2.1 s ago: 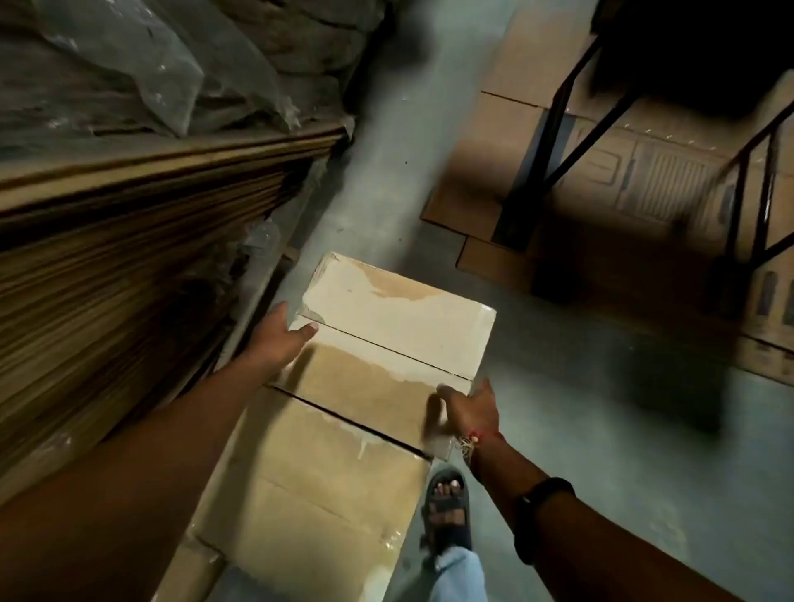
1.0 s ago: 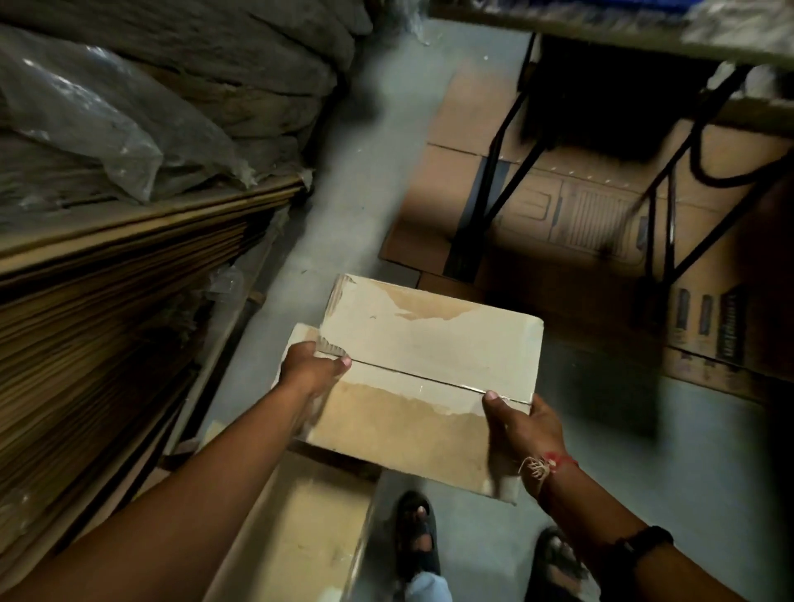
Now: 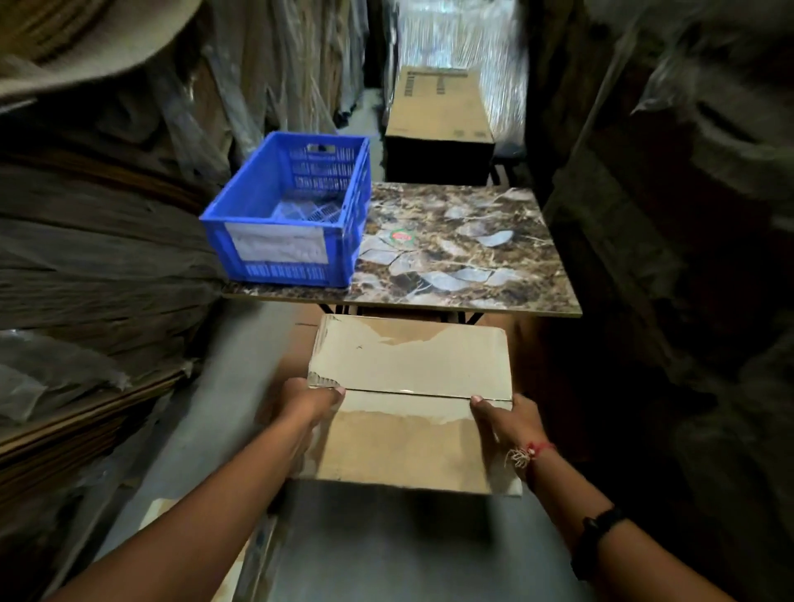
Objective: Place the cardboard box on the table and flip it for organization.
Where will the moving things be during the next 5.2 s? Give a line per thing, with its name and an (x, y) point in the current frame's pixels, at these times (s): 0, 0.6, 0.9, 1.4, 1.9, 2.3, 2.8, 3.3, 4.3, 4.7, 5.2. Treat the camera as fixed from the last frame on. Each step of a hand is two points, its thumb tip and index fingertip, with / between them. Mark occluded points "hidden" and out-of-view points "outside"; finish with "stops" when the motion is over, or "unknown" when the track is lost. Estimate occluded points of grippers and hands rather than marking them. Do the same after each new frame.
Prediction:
small taped cardboard box: (411, 402) (457, 270) (463, 235) (464, 221) (464, 223) (463, 220) (464, 221) (464, 215) (465, 217) (464, 224) (468, 202)
left hand: (341, 389)/(330, 390) (407, 250)/(379, 259) (413, 219)/(383, 227) (420, 205)/(395, 212) (421, 206)/(399, 209) (452, 205)/(446, 185) (450, 209)/(446, 188) (447, 210)/(434, 196) (427, 227)/(425, 210) (432, 248)/(404, 243) (424, 186)/(412, 203)
right hand: (471, 400)/(481, 392) (513, 268)/(517, 267) (511, 231)/(516, 229) (502, 210)/(508, 224) (501, 215)/(520, 218) (467, 208)/(480, 187) (466, 207)/(476, 192) (476, 213)/(488, 203) (499, 254)/(507, 226) (500, 267)/(538, 237) (503, 198)/(521, 196)

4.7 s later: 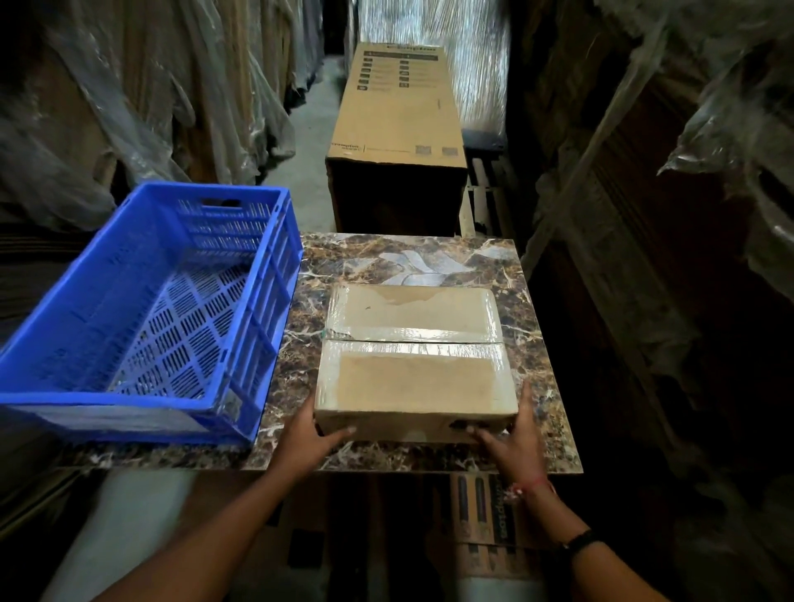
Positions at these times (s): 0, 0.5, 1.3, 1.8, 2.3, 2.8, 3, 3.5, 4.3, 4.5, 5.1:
small taped cardboard box: (414, 362) (415, 354) (414, 336) (416, 334) (413, 339) (413, 339) (409, 338) (416, 339) (416, 369) stops
left hand: (361, 423)/(326, 388) (344, 330)/(330, 347) (349, 277)/(313, 293) (406, 315)/(396, 277) (370, 326)/(364, 284) (358, 334)/(360, 275) (358, 335)/(362, 277) (347, 365)/(329, 361) (352, 337)/(324, 366) (354, 351)/(329, 360) (399, 394)/(394, 318)
right hand: (467, 434)/(522, 381) (469, 354)/(498, 339) (472, 289)/(517, 293) (428, 309)/(438, 279) (470, 337)/(470, 303) (468, 331)/(475, 279) (472, 329)/(474, 282) (498, 373)/(493, 372) (488, 349)/(498, 358) (482, 355)/(493, 360) (409, 390)/(430, 317)

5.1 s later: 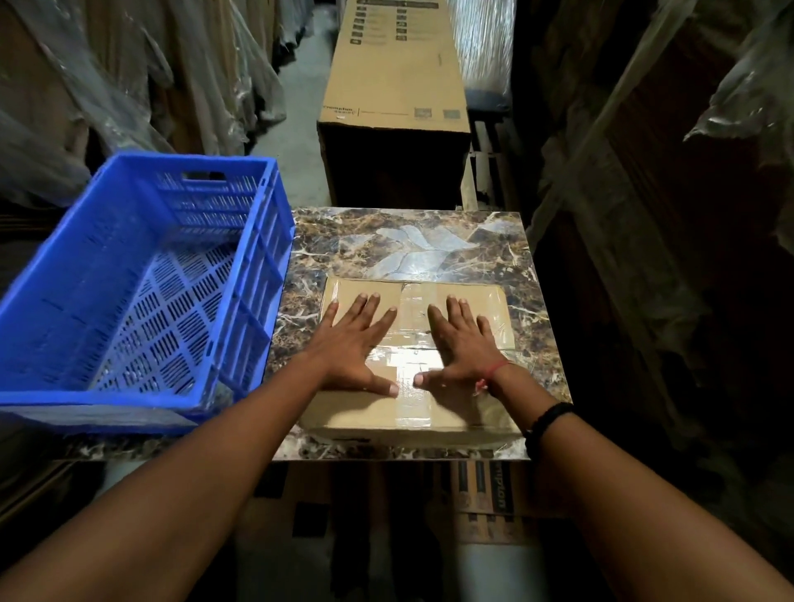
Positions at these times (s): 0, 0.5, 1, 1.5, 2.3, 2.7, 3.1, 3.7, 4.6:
small taped cardboard box: (413, 361) (414, 364) (415, 368) (413, 368) (413, 363) (422, 361) (422, 347) stops
left hand: (400, 386)/(393, 303) (386, 408)/(385, 319) (379, 411)/(371, 332) (358, 393)/(357, 348) (337, 434)/(326, 410) (340, 342)/(324, 359) (343, 293)/(312, 331) (397, 302)/(392, 261) (368, 327)/(361, 288)
right hand: (410, 381)/(431, 302) (450, 392)/(460, 310) (459, 392)/(473, 333) (455, 406)/(459, 362) (484, 430)/(496, 407) (507, 351)/(513, 361) (510, 310)/(509, 340) (441, 304)/(455, 267) (484, 339)/(484, 300)

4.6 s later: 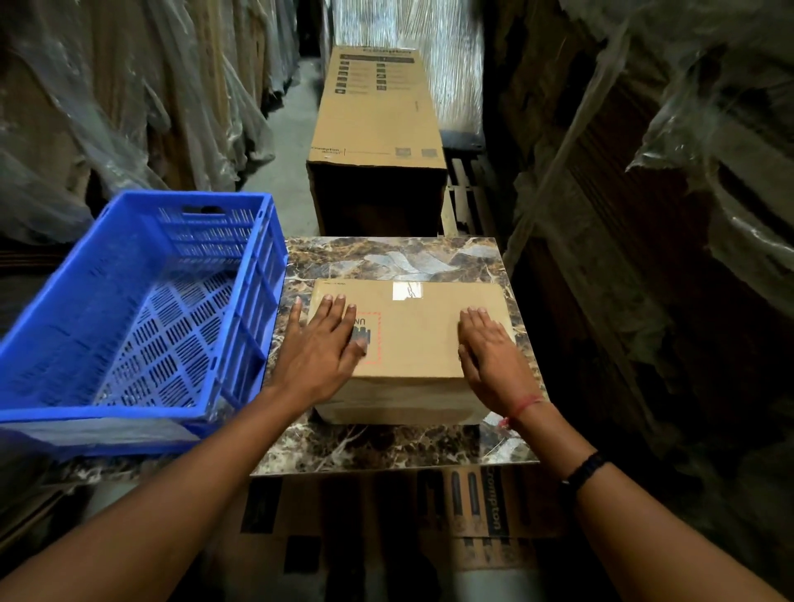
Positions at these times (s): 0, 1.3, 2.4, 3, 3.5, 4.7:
small taped cardboard box: (408, 349) (407, 359) (405, 387) (403, 388) (411, 384) (439, 332)
left hand: (361, 335)/(353, 303) (331, 357)/(320, 381) (370, 418)/(363, 330) (374, 432)/(345, 346) (354, 446)/(315, 393) (343, 295)/(382, 314)
right hand: (464, 344)/(463, 310) (491, 360)/(489, 375) (424, 410)/(436, 337) (447, 404)/(478, 344) (516, 385)/(493, 395) (403, 300)/(426, 297)

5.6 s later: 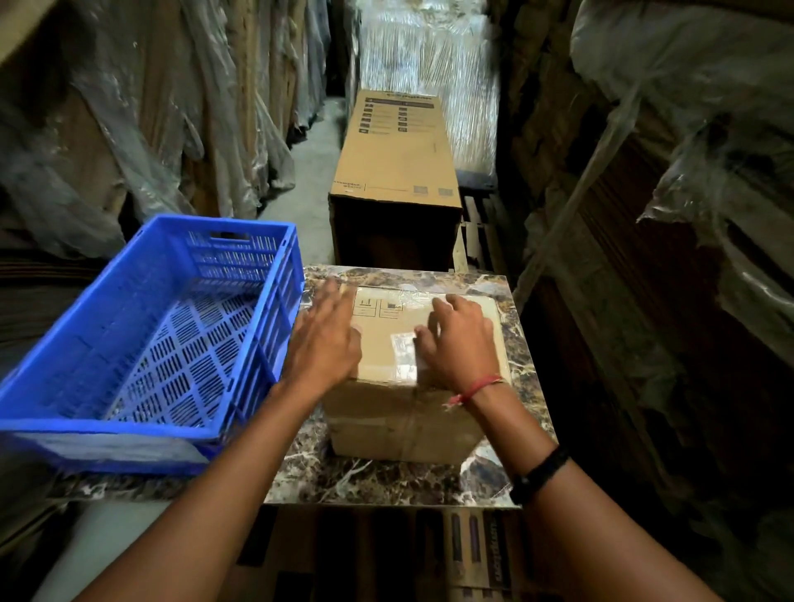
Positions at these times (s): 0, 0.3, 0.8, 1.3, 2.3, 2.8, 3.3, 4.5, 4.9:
small taped cardboard box: (409, 370) (415, 370) (415, 373) (412, 373) (413, 370) (418, 364) (426, 344) (426, 378) (427, 374)
left hand: (356, 322)/(348, 276) (398, 332)/(396, 298) (376, 348)/(379, 327) (368, 320)/(372, 286) (342, 444)/(344, 419) (353, 395)/(355, 385) (356, 337)/(353, 337) (376, 341)/(375, 348) (379, 322)/(377, 333)
right hand: (419, 321)/(433, 308) (426, 328)/(443, 298) (449, 366)/(446, 347) (451, 336)/(453, 297) (459, 443)/(460, 424) (476, 393)/(473, 390) (495, 353)/(496, 353) (497, 346)/(483, 350) (494, 328)/(480, 334)

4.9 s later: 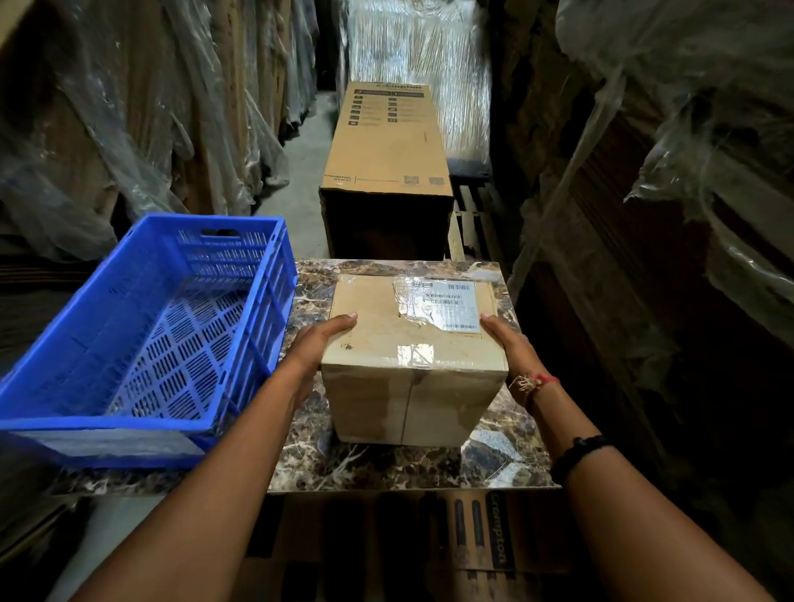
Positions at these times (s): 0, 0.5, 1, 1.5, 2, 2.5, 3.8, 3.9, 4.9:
small taped cardboard box: (413, 359) (410, 355) (413, 355) (411, 357) (414, 357) (413, 357) (375, 346) (370, 342) (345, 297)
left hand: (363, 310)/(364, 321) (383, 306)/(354, 260) (400, 309)/(396, 275) (390, 325)/(374, 287) (371, 323)/(346, 286) (357, 293)/(330, 306) (328, 404)/(310, 374) (322, 393)/(299, 374) (300, 348)/(275, 338)
right hand: (477, 311)/(466, 318) (451, 309)/(476, 274) (421, 310)/(435, 277) (434, 330)/(459, 297) (457, 338)/(483, 305) (460, 299)/(492, 294) (420, 405)/(427, 362) (412, 401)/(421, 358) (391, 361)/(396, 321)

